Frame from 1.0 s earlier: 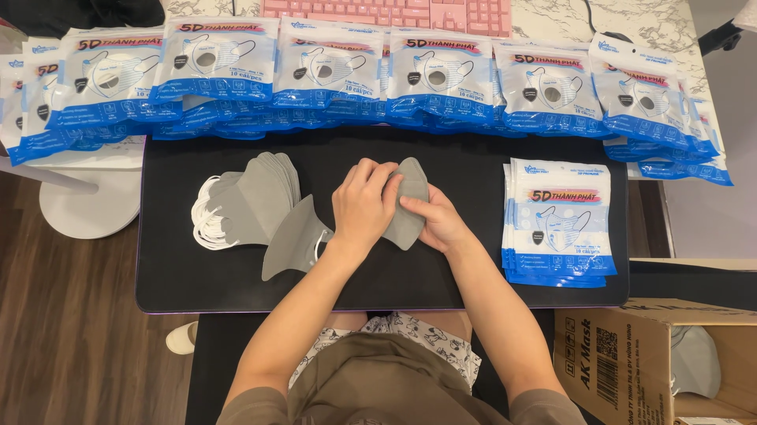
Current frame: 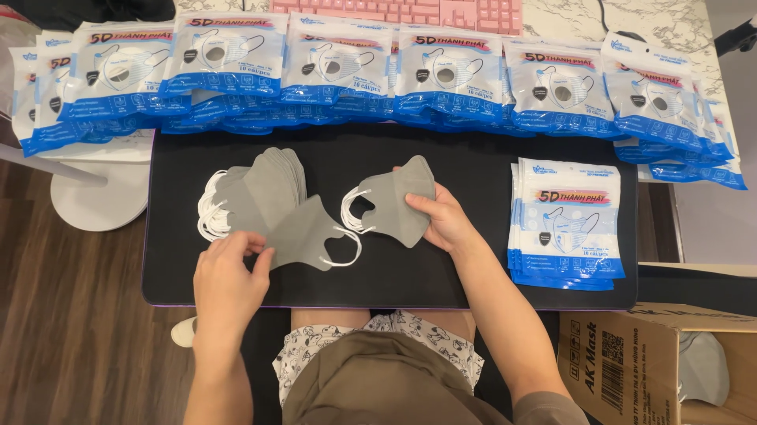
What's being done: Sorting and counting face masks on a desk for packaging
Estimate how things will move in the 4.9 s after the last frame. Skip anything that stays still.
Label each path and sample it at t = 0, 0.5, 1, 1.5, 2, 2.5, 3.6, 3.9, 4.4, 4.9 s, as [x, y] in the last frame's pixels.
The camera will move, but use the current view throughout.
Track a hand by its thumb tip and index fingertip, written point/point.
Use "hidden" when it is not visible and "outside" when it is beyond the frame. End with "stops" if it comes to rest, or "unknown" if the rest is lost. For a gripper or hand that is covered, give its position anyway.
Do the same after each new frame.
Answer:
stack of grey face masks: [396, 202] [396, 202] [396, 201] [396, 200] [410, 187] [408, 201] [413, 200] [397, 199] stops
grey face mask: [303, 235] [264, 234] [274, 213] [266, 204] [393, 219] [409, 204] [413, 200] [397, 199] stops
left hand: [268, 253]/[261, 247] [240, 205]/[225, 173] [272, 184]/[231, 158] [251, 179]/[232, 165] [384, 189]/[387, 170] [400, 174]/[402, 165] [444, 189]/[428, 153] [334, 180]/[312, 149] [259, 189]/[249, 162] [253, 186]/[242, 161]
right hand: [402, 194]/[397, 178] [401, 193]/[396, 179] [402, 192]/[398, 178] [402, 191]/[398, 179] [405, 193]/[400, 182] [431, 175]/[408, 170] [406, 197]/[401, 182] stops

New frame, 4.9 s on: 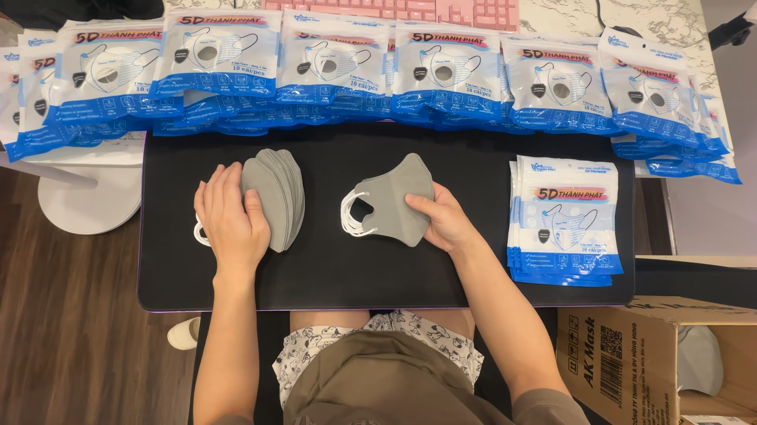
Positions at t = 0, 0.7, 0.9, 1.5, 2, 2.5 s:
grey face mask: [264, 204] [256, 211] [275, 220] [409, 203] stops
left hand: [250, 190]/[238, 165] [223, 193]/[223, 193] [250, 203]/[243, 193] [396, 177]/[397, 168] stops

